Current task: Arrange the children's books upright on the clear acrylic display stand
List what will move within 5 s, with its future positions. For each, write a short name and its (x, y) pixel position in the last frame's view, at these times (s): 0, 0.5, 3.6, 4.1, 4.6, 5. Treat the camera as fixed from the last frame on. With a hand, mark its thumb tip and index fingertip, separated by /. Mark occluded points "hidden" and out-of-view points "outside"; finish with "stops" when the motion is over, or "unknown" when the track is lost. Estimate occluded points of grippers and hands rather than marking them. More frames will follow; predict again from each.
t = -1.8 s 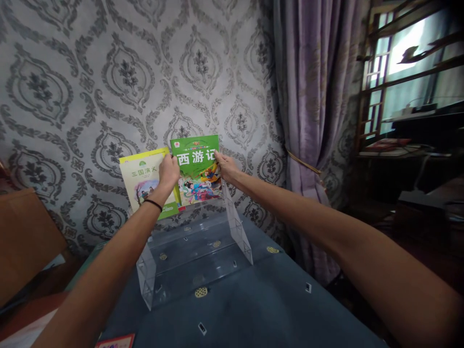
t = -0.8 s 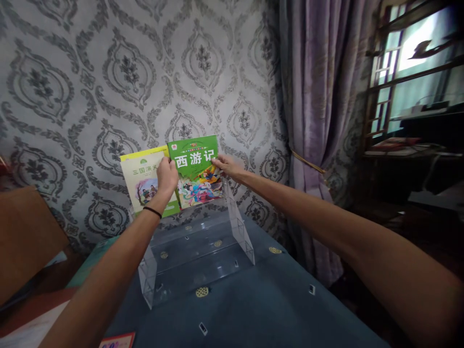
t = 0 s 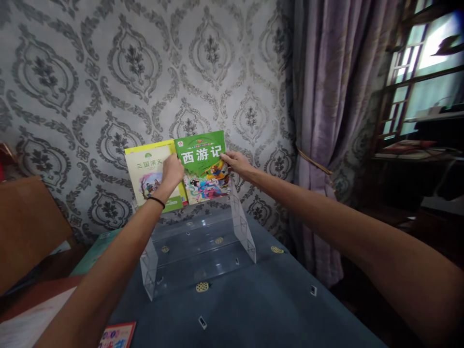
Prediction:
green Journey to the West book: (204, 168) (202, 169) (203, 170) (203, 170) (203, 169) (202, 153)
left hand: (178, 161)/(183, 163) (176, 161)/(178, 156) (173, 166)/(173, 156) (181, 168)/(182, 166) (182, 164)/(185, 169) (181, 150)/(183, 153)

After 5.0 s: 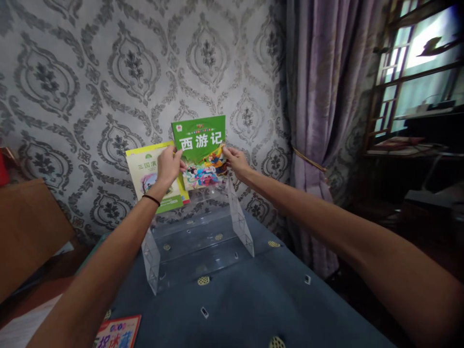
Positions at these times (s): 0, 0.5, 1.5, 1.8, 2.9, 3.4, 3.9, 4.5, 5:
green Journey to the West book: (201, 154) (204, 156) (205, 179) (210, 186) (209, 188) (181, 197) (153, 205) stops
red-bordered picture puzzle book: (117, 335) (117, 335) (117, 335) (117, 335) (117, 335) (117, 335) (117, 335) (117, 335) outside
left hand: (181, 151)/(183, 154) (182, 154)/(183, 156) (186, 178)/(184, 182) (190, 186)/(188, 190) (187, 181)/(186, 188) (158, 191)/(156, 197) (134, 196)/(132, 202) (103, 232)/(102, 235) outside
right hand: (221, 145)/(220, 155) (226, 148)/(226, 158) (223, 172)/(224, 176) (224, 170)/(228, 175) unknown

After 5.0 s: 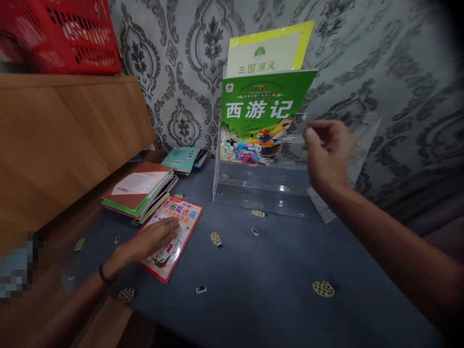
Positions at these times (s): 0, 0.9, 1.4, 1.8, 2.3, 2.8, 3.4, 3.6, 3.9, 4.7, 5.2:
red-bordered picture puzzle book: (167, 236) (175, 244) (187, 248) (182, 256) (186, 259) (198, 258) (214, 258) (222, 259) (247, 242) (337, 235) (424, 180)
left hand: (176, 232)/(181, 228) (172, 241)/(172, 225) (174, 230)/(173, 224) (168, 222)/(170, 223) (173, 221)/(172, 225) (181, 219)/(180, 222) (192, 210)/(193, 210) (198, 207)/(198, 206) unknown

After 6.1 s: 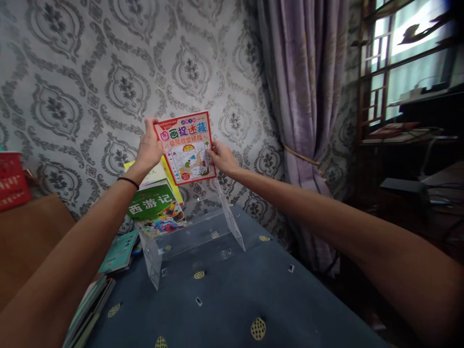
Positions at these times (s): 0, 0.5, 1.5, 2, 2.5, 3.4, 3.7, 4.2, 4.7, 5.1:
red-bordered picture puzzle book: (187, 149) (188, 158) (192, 167) (193, 171) (193, 171) (192, 173) (192, 173) (193, 170) (190, 161) (190, 154)
left hand: (163, 142)/(160, 122) (165, 152)/(165, 134) (174, 159)/(170, 147) (172, 161)/(173, 151) (173, 163)/(171, 153) unknown
right hand: (206, 151)/(204, 149) (205, 158)/(204, 156) (204, 165)/(203, 163) (203, 168)/(203, 167) (202, 165)/(207, 166) (203, 164)/(207, 166) (203, 163)/(207, 165) (206, 162)/(208, 163) (204, 154)/(206, 156) (203, 148)/(206, 151)

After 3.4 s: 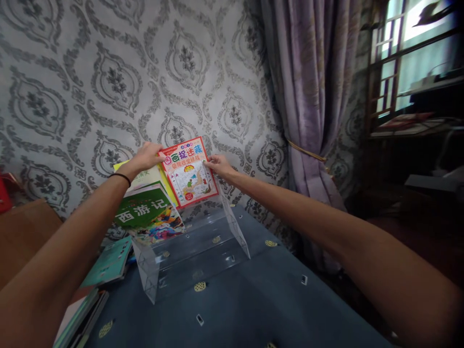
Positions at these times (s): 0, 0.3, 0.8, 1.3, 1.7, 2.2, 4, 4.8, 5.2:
red-bordered picture puzzle book: (189, 173) (189, 173) (190, 170) (186, 160) (186, 152) (189, 165) (189, 172) stops
right hand: (201, 163)/(206, 165) (201, 163)/(205, 164) (204, 161)/(207, 162) (201, 152)/(204, 154) (200, 145)/(204, 149) (203, 157)/(205, 158) unknown

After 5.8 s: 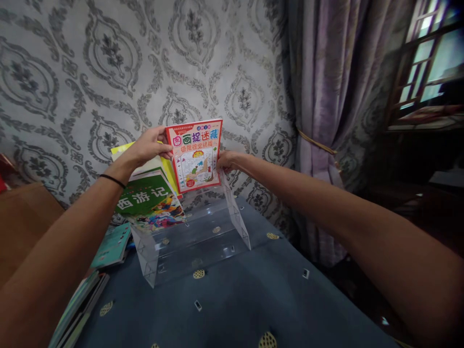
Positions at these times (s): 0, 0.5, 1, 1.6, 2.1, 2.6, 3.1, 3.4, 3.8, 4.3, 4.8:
left hand: (173, 151)/(179, 139) (170, 154)/(175, 142) (173, 153)/(171, 140) (164, 146)/(162, 139) (162, 142)/(164, 136) (164, 141)/(167, 141) (163, 140)/(166, 140) (165, 139)/(169, 138) (166, 139)/(170, 138) stops

